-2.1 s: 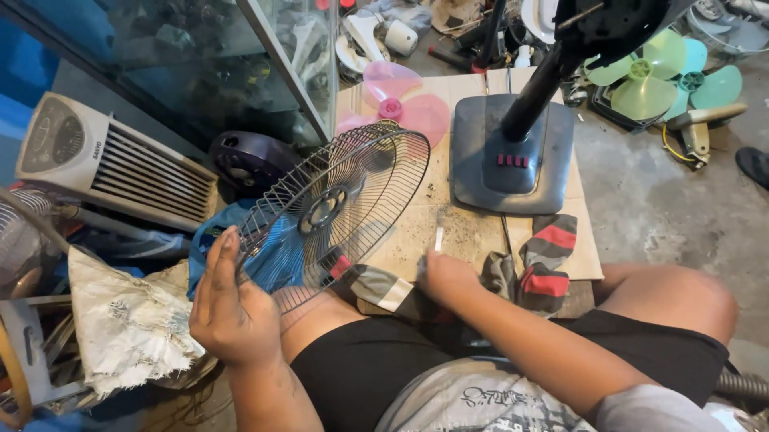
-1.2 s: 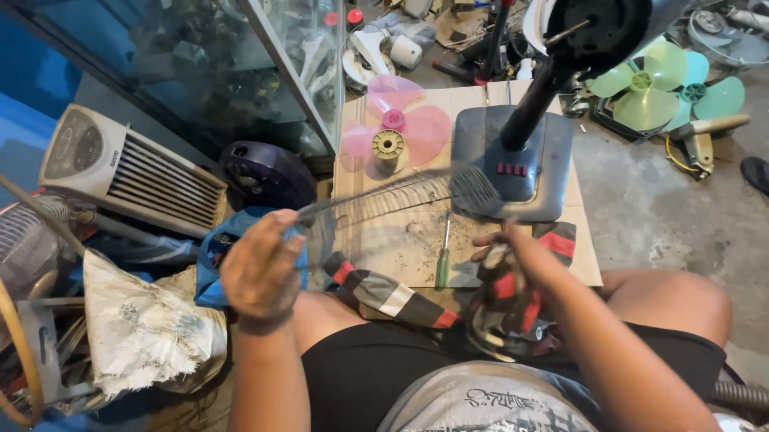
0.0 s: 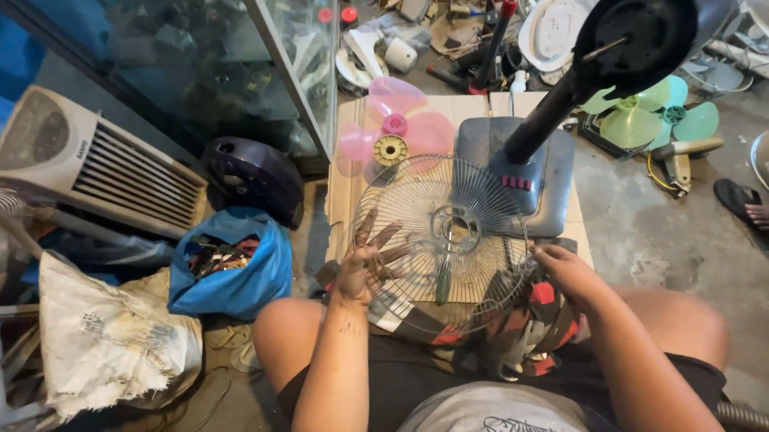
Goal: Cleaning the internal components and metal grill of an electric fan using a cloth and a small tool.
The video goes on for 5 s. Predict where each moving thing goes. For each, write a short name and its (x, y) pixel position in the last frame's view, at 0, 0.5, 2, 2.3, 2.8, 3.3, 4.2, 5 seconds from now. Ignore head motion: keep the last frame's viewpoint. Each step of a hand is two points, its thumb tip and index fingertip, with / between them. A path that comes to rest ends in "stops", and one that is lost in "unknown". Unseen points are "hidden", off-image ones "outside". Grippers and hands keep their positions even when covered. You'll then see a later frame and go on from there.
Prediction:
red, grey and black striped cloth: (535, 314) (552, 283) (528, 269) (530, 266) (538, 276) (492, 280) (490, 294) (499, 274)
left hand: (374, 249)/(374, 212) (377, 244)/(359, 210) (393, 255)/(363, 219) (385, 247)/(359, 217) (386, 249)/(360, 217) (389, 252)/(362, 218) (390, 252)/(365, 219) (383, 255)/(365, 219)
right hand: (534, 246)/(534, 248) (636, 191)/(596, 194) (439, 229)/(417, 217) (463, 238)/(433, 210) (475, 279)/(447, 248) (465, 173)/(467, 164) (431, 184)/(422, 162) (489, 170)/(486, 138)

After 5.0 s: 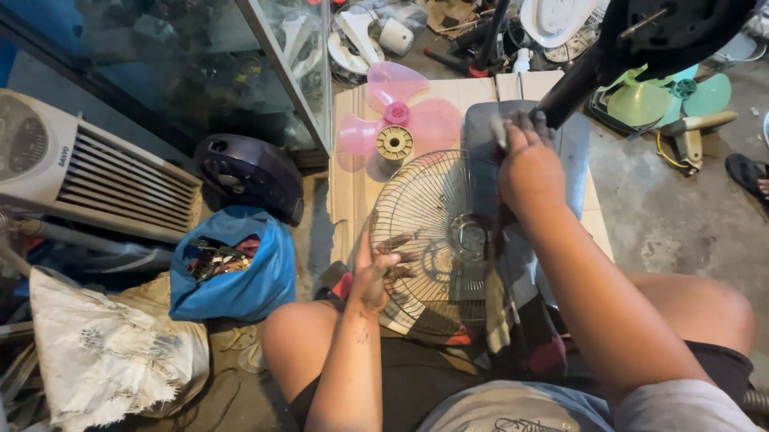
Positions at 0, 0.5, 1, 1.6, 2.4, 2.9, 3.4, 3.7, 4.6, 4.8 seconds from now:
round wire fan grill: (454, 240) (455, 218) (458, 234) (453, 237) (453, 245) (452, 246) (457, 227) (452, 241) (410, 133) (404, 137)
red, grey and black striped cloth: (517, 270) (500, 254) (539, 279) (552, 282) (570, 282) (537, 270) (524, 261) (553, 283) (572, 317) (572, 317)
left hand: (396, 254)/(374, 213) (360, 235)/(377, 229) (363, 233)/(383, 227) (362, 233)/(379, 230) (360, 240)/(376, 240) (359, 236)/(373, 238) (361, 238)/(374, 244) (361, 236)/(374, 235) (325, 171)/(343, 166) (328, 171)/(351, 164)
right hand: (510, 159)/(508, 124) (424, 285)/(388, 265) (519, 343)/(488, 333) (566, 181)/(539, 166) (515, 311)/(497, 271) (606, 180)/(587, 180) (432, 282)/(414, 248) (495, 352)/(484, 339) (667, 246)/(633, 248) (659, 250)/(627, 251)

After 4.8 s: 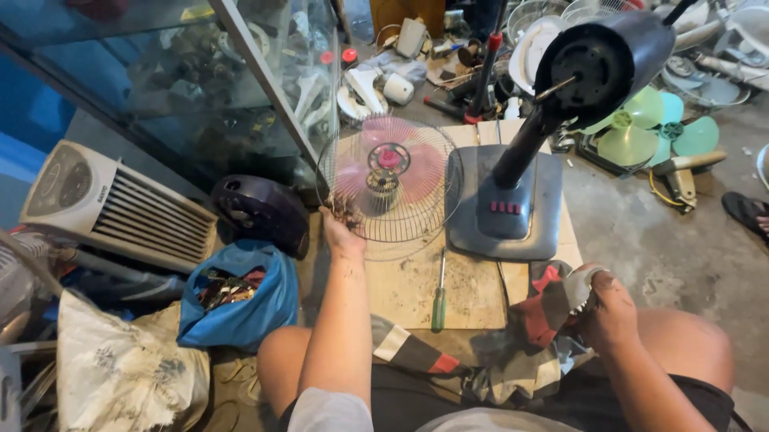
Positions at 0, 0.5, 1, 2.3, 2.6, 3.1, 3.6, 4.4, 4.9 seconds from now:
round wire fan grill: (389, 178) (392, 184) (388, 186) (411, 165) (411, 165) (410, 162) (412, 164) (402, 169) (404, 171)
red, grey and black striped cloth: (535, 336) (532, 335) (530, 333) (551, 290) (540, 281) (527, 277) (532, 276) (535, 292) (541, 322)
black fan body with base and motor: (529, 142) (529, 142) (529, 142) (521, 158) (523, 160) (532, 166) (536, 178) (546, 205) (552, 228)
left hand: (322, 207)/(341, 201) (330, 217)/(345, 211) (332, 215)/(340, 221) (530, 170)/(526, 128) (478, 151)/(459, 129) (444, 164)/(421, 143) (445, 162)/(422, 143) (440, 169)/(423, 150) (441, 169)/(425, 151)
right hand: (606, 272)/(580, 274) (602, 269)/(577, 271) (593, 261)/(562, 276) (543, 189)/(587, 156) (515, 150)/(532, 143) (518, 147)/(537, 154) (519, 149)/(537, 163) (518, 183)/(550, 180) (524, 211)/(531, 208)

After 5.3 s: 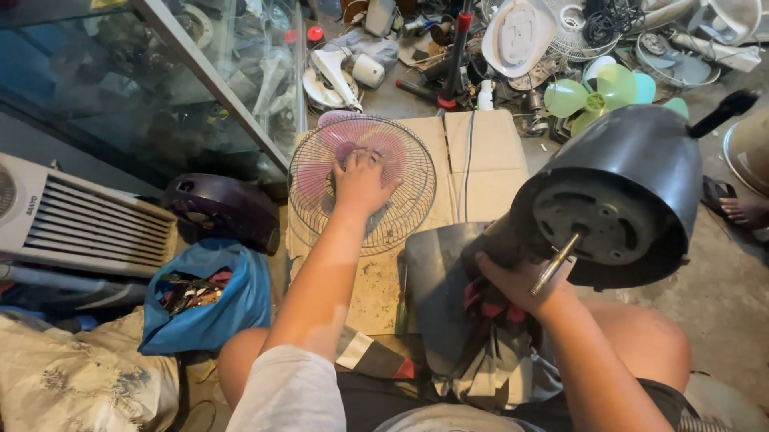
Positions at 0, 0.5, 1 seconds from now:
right hand: (474, 257)/(509, 235) (457, 268)/(496, 248) (460, 263)/(492, 244)

